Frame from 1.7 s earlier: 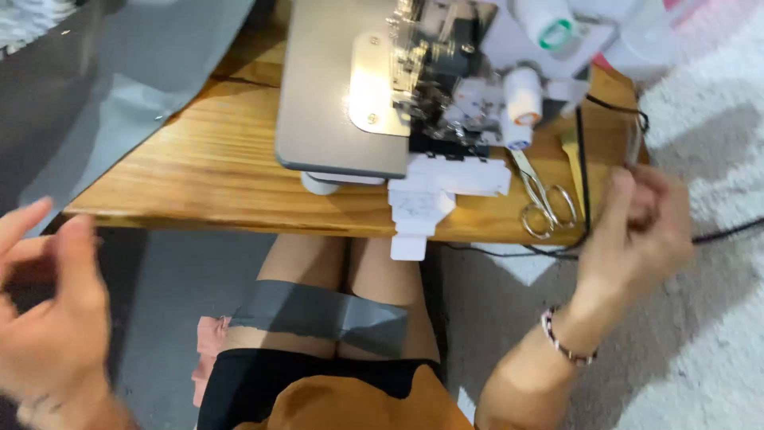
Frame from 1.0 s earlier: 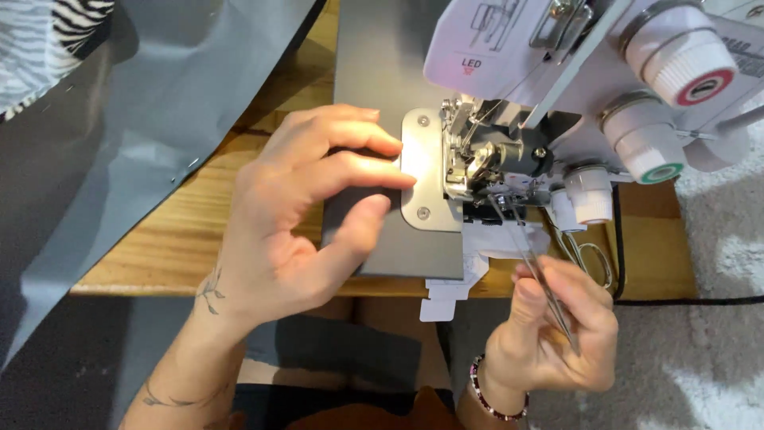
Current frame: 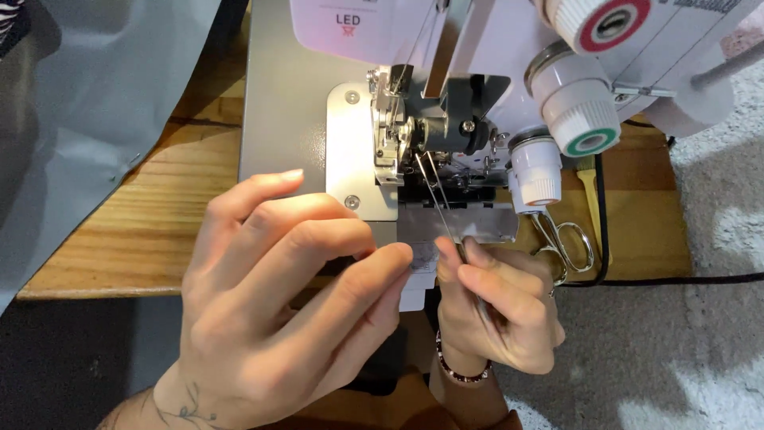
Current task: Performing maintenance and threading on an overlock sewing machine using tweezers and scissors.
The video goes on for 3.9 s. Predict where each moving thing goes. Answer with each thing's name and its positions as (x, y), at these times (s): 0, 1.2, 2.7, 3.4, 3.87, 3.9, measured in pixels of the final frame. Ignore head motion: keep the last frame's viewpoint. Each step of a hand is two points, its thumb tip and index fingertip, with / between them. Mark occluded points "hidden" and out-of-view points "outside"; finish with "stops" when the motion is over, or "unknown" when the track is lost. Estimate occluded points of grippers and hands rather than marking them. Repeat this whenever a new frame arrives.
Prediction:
curved metal tweezers: (451, 233) (436, 233) (461, 243) (492, 252) (521, 263) (519, 264)
left hand: (397, 263)/(393, 264) (402, 263)/(399, 254) (423, 235)/(415, 234) (399, 187)/(422, 226) (411, 224)/(414, 232) (406, 219)/(412, 229)
right hand: (437, 246)/(465, 270) (423, 252)/(447, 286) (456, 243)/(487, 276) (496, 261)/(534, 293) (531, 285)/(562, 311) (529, 285)/(561, 311)

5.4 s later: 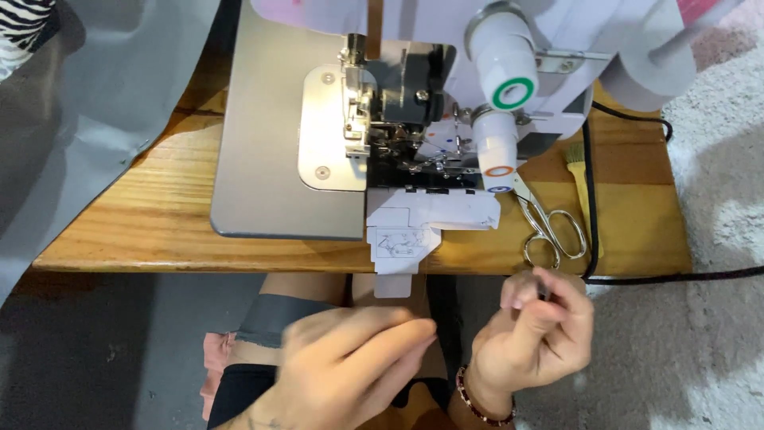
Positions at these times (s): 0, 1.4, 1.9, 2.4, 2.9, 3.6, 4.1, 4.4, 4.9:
curved metal tweezers: (542, 290) (425, 207) (399, 190) (395, 209) (436, 196) (430, 186) (532, 282) (574, 321) (537, 286)
left hand: (427, 339)/(424, 326) (158, 94)/(140, 87) (292, 191)/(256, 208) (293, 195)/(272, 217) (285, 198)/(265, 236) (256, 204)/(245, 233) (225, 242)/(223, 239) (238, 235)/(232, 231) (206, 161)/(187, 147)
right hand: (546, 305)/(539, 282) (431, 220)/(444, 211) (405, 200)/(415, 189) (401, 216)/(409, 201) (457, 206)/(466, 200) (460, 193)/(462, 193) (582, 328)/(587, 327) (600, 326)/(591, 323) (536, 306)/(557, 302)

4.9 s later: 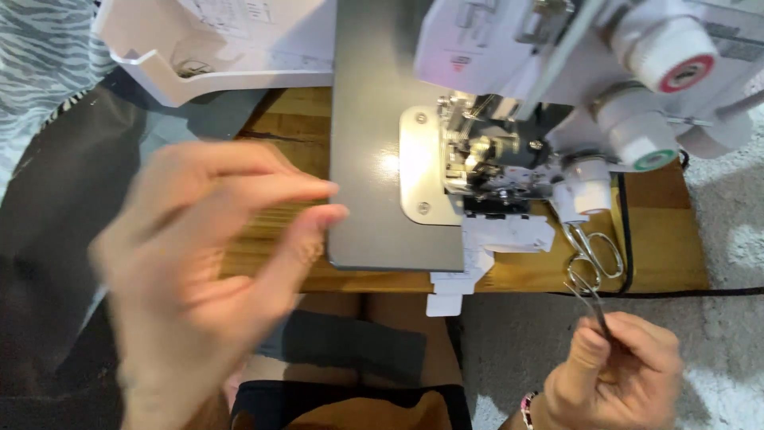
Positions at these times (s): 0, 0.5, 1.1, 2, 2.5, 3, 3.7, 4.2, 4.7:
curved metal tweezers: (594, 309) (547, 322) (544, 326) (541, 330) (539, 333) (526, 269) outside (437, 354) (522, 238)
left hand: (333, 205)/(318, 193) (432, 133)/(454, 144) (444, 134)/(434, 144) (444, 134)/(440, 131) (441, 134)/(434, 157) (401, 146)/(401, 186) (423, 163)/(439, 172) (435, 160)/(420, 167) (463, 158)/(441, 156)
right hand: (599, 329)/(612, 323) (538, 336)/(561, 339) (532, 341)/(555, 345) (532, 344)/(553, 345) (529, 354)/(552, 348) (522, 291)/(546, 287) outside unknown

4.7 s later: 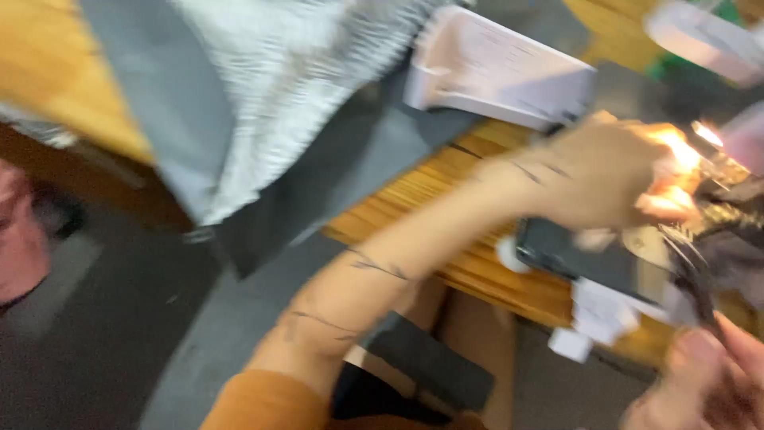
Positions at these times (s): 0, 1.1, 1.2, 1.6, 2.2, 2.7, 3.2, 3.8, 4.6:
curved metal tweezers: (698, 293) (710, 321) (708, 319) (715, 328) outside (744, 260) (751, 231) (706, 230) (750, 234)
left hand: (677, 205)/(644, 199) (657, 149)/(640, 139) (693, 193)/(673, 175) (677, 183)/(667, 190) (597, 185)/(620, 218) (648, 177)/(636, 192) (661, 179)/(640, 191) (665, 181)/(642, 189) (648, 155)/(637, 167)
right hand: (704, 334)/(721, 327) (714, 335)/(730, 336) (716, 333)/(728, 333) (716, 349)/(734, 349) outside (744, 273)/(743, 284) (740, 251)/(727, 268) (708, 242)/(702, 257) (746, 255)/(750, 272)

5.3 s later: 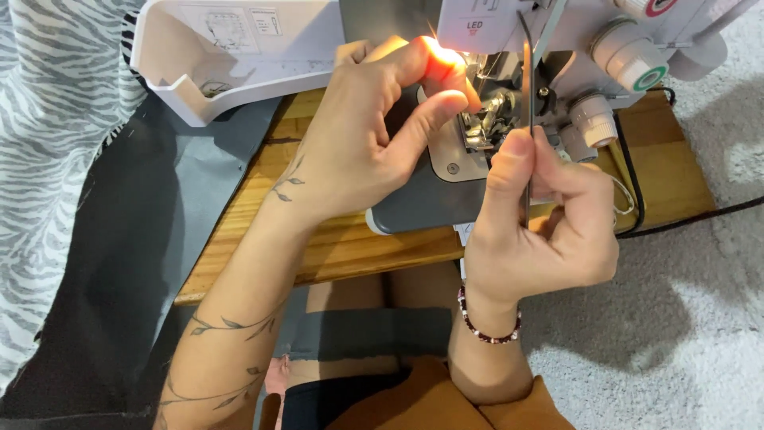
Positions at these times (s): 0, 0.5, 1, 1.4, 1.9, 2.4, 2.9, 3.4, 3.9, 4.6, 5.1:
curved metal tweezers: (529, 119) (462, 152) (507, 147) (512, 144) (518, 124) (502, 137) (510, 142) (526, 139) (523, 137) (462, 159) (482, 161)
thin sewing thread: hidden hidden hidden hidden hidden hidden (400, 113) (399, 124) (402, 119) (395, 120) (382, 121)
left hand: (463, 95)/(458, 106) (454, 97)/(440, 108) (409, 94)/(396, 124) (398, 47)/(404, 77) (422, 74)/(425, 95) (415, 78)/(408, 109) (351, 83)/(352, 101) (367, 113)/(356, 130) (366, 109)/(360, 124) (356, 118)/(355, 129) (313, 121)/(321, 127)
right hand: (524, 138)/(530, 157) (469, 162)/(484, 177) (511, 168)/(518, 179) (510, 158)/(520, 173) (511, 145)/(520, 158) (510, 152)/(516, 141) (510, 167)/(534, 162) (524, 158)/(542, 161) (515, 153)/(528, 164) (473, 182)/(479, 188) (492, 180)/(498, 187)

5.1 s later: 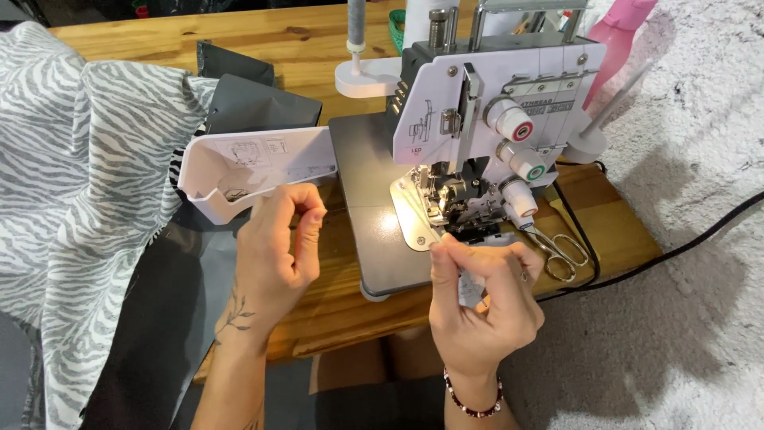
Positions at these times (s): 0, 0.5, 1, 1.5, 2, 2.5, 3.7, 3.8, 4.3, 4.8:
curved metal tweezers: (432, 232) (491, 235) (490, 217) (472, 220) (473, 216) (505, 232) (522, 235) (523, 236) (527, 254) (568, 273)
left hand: (310, 213)/(316, 217) (295, 210)/(301, 218) (354, 178)/(310, 226) (399, 193)/(364, 186) (442, 182)/(387, 178) (406, 199)/(381, 201) (302, 206)/(289, 230) (267, 203)/(251, 228) (278, 169)/(257, 189) (274, 119)/(236, 112)
right hand: (440, 245)/(446, 249) (494, 247)/(508, 246) (498, 223)/(503, 225) (484, 226)/(489, 229) (485, 223)/(490, 226) (505, 239)/(523, 239) (522, 246)/(535, 238) (522, 247)/(536, 240) (527, 264)/(542, 258) (559, 278)/(582, 278)

